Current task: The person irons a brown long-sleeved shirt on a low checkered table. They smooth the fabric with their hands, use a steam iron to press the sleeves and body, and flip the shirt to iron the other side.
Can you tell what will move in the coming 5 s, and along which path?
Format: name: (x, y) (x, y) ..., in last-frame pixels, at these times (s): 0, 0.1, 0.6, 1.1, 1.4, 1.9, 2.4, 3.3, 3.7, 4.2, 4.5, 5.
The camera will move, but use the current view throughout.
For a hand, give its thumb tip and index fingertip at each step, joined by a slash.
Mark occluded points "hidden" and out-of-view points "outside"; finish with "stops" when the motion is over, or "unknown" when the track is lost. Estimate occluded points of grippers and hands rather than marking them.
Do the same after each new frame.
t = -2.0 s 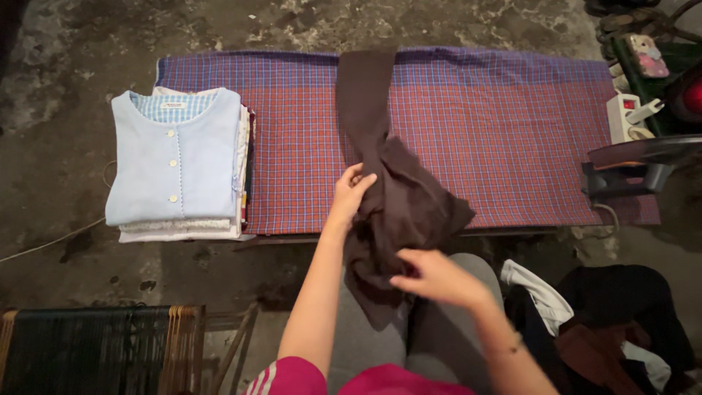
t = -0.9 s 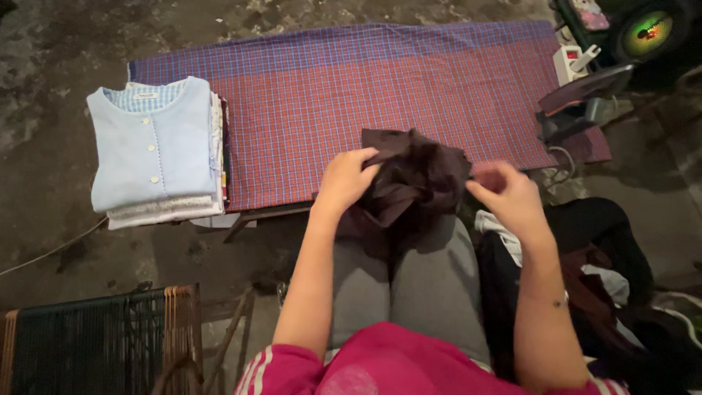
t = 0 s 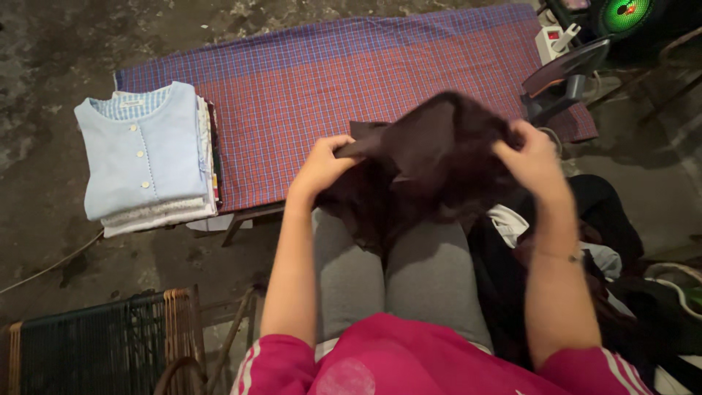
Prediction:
brown long-sleeved shirt: (422, 165) (408, 177) (412, 177) (414, 134) (414, 143) (436, 113) (389, 122) (355, 83) (337, 59) (341, 66) stops
left hand: (365, 158)/(364, 152) (364, 154)/(365, 144) (368, 172)/(366, 151) (320, 87)/(273, 73) (383, 159)/(366, 140) (340, 104)/(342, 90) (269, 113)/(269, 108) (236, 21)/(236, 26) (255, 70)/(229, 57) (301, 135)/(290, 140) (222, 138)/(225, 138) (251, 163)/(234, 170)
right hand: (496, 144)/(504, 133) (504, 158)/(521, 126) (416, 142)/(412, 128) (453, 91)/(441, 90) (453, 88)/(440, 96) (522, 47)/(500, 42) (520, 55)/(517, 46) outside (426, 31)/(435, 16) (422, 108)/(426, 109) (480, 71)/(477, 75) (451, 109)/(452, 110)

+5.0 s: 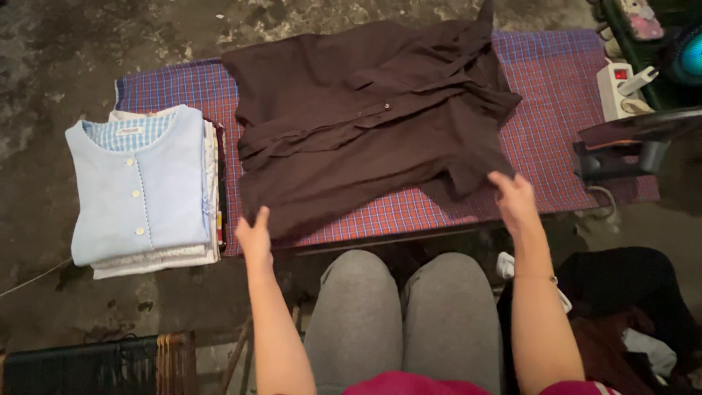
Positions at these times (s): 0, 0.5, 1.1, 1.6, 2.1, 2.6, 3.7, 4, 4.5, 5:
brown long-sleeved shirt: (373, 115) (377, 130) (374, 114) (387, 95) (385, 107) (383, 108) (376, 115) (378, 114) (377, 114) (379, 98)
left hand: (265, 206)/(246, 209) (254, 210)/(243, 211) (266, 171)/(233, 179) (269, 119)/(263, 115) (282, 190)/(254, 194) (263, 198)/(267, 203) (279, 219)/(263, 215) (277, 222)/(261, 211) (270, 232)/(246, 217) (348, 154)/(338, 136)
right hand: (495, 174)/(494, 173) (509, 219)/(501, 215) (489, 132)/(499, 137) (539, 73)/(549, 73) (475, 153)/(478, 151) (455, 166)/(449, 171) (464, 183)/(463, 192) (448, 186)/(447, 191) (458, 194)/(459, 202) (393, 144)/(401, 130)

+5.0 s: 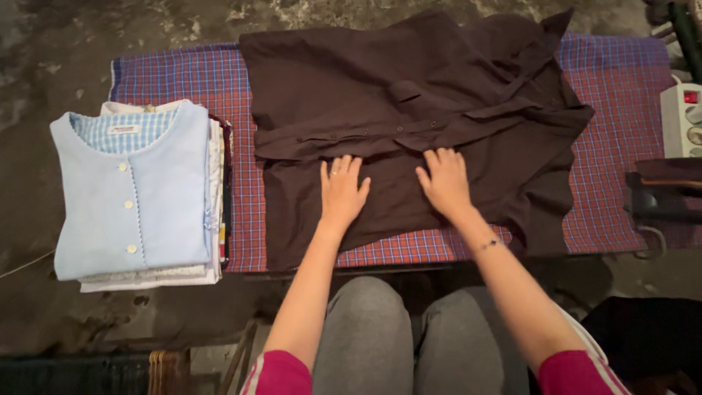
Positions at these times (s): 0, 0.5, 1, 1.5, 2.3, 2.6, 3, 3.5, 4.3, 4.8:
brown long-sleeved shirt: (415, 132) (410, 116) (413, 134) (416, 144) (425, 152) (436, 148) (436, 148) (436, 148) (411, 139) (404, 134)
steam iron: (667, 189) (667, 189) (667, 189) (667, 189) (667, 189) (667, 189) (667, 189) outside (428, 207) (407, 195)
left hand: (367, 180)/(357, 159) (333, 142)/(322, 119) (380, 240)/(375, 237) (371, 243)/(369, 240) (430, 247)/(430, 224) (469, 251)/(473, 220) (554, 242)/(546, 238) (458, 226)/(455, 223) (355, 251)/(353, 249) (329, 233)/(328, 235)
right hand: (419, 171)/(429, 155) (459, 136)/(479, 109) (396, 233)/(395, 224) (434, 238)/(435, 232) (489, 220)/(497, 204) (498, 232)/(503, 215) (628, 228)/(648, 228) outside (411, 210)/(426, 195) (385, 205)/(402, 188)

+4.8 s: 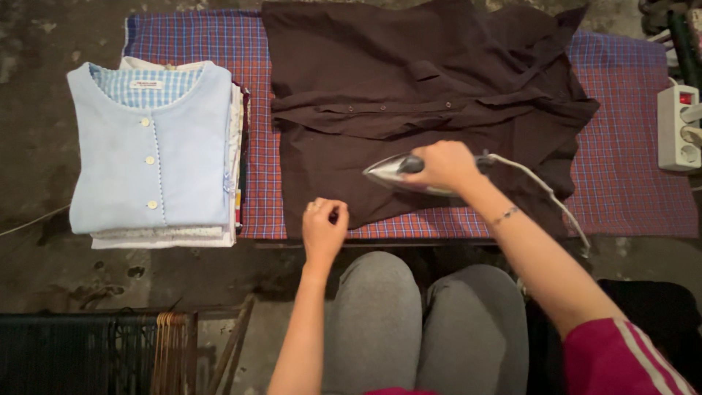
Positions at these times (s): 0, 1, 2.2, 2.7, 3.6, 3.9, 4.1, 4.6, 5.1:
steam iron: (422, 173) (598, 176) (373, 196) (360, 190) (360, 184) (337, 201) (346, 184) (345, 182) (329, 203)
left hand: (345, 206)/(343, 208) (444, 181)/(441, 150) (298, 224)/(287, 227) (293, 227)/(286, 235) (292, 231)/(288, 236) (292, 230)/(289, 235) (292, 232)/(289, 236) (276, 231)/(283, 237) (268, 235)/(275, 240)
right hand: (402, 181)/(418, 167) (621, 167)/(618, 180) (353, 197)/(371, 185) (342, 201)/(360, 180) (335, 181)/(358, 172) (314, 204)/(337, 189) (319, 180)/(345, 171) (322, 182)/(344, 170) (302, 211)/(329, 196)

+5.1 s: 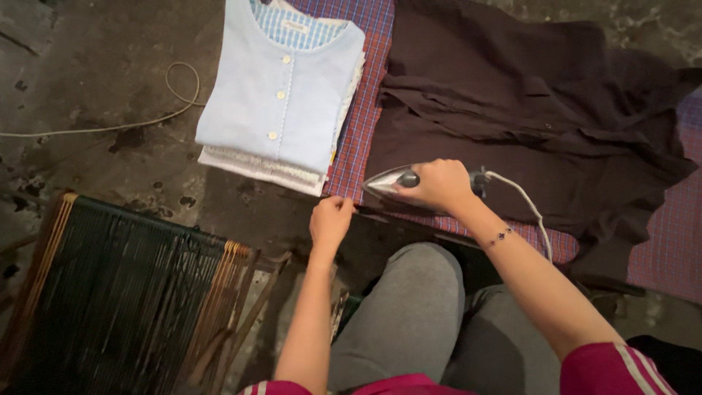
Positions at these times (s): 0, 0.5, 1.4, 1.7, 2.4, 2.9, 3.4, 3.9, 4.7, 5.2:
steam iron: (419, 187) (517, 166) (448, 128) (466, 138) (492, 146) (491, 142) (461, 130) (503, 148) (495, 142) (476, 135)
left hand: (349, 200)/(350, 207) (396, 111)/(376, 89) (385, 125)/(369, 123) (393, 122)/(388, 126) (416, 109)/(401, 106) (397, 121)/(391, 120) (394, 122)/(380, 101) (401, 99)/(379, 74) (419, 66)/(413, 67) (401, 63)/(394, 56)
right hand: (394, 187)/(420, 181) (503, 133)/(525, 142) (427, 105)/(452, 108) (449, 115)/(474, 122) (482, 121)/(503, 131) (478, 118)/(500, 127) (441, 105)/(462, 109) (490, 121)/(511, 132) (476, 114)/(498, 121) (453, 112)/(476, 121)

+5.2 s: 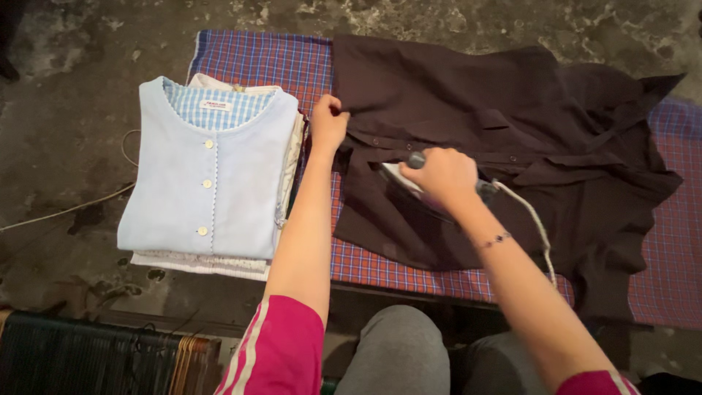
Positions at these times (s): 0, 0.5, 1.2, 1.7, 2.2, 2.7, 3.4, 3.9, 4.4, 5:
brown long-sleeved shirt: (496, 156) (492, 162) (489, 174) (482, 177) (479, 178) (482, 175) (500, 177) (502, 165) stops
steam iron: (428, 185) (467, 199) (391, 204) (363, 193) (366, 232) (388, 257) (431, 265) (490, 220) (481, 234) (512, 273)
left hand: (346, 111)/(337, 105) (346, 151)/(322, 155) (330, 252)/(311, 233) (327, 259)/(311, 245) (323, 270)/(310, 256) (316, 262)/(309, 257) (327, 242)/(322, 237) (378, 210)/(367, 193) (367, 213)/(358, 199) (368, 209)/(360, 197)
right hand: (400, 166)/(427, 169) (447, 171)/(472, 175) (371, 189)/(396, 186) (339, 172)/(367, 168) (342, 227)/(366, 220) (363, 265)/(384, 249) (411, 278)/(431, 259) (472, 215)/(494, 210) (460, 237)/(481, 229) (492, 270)/(514, 259)

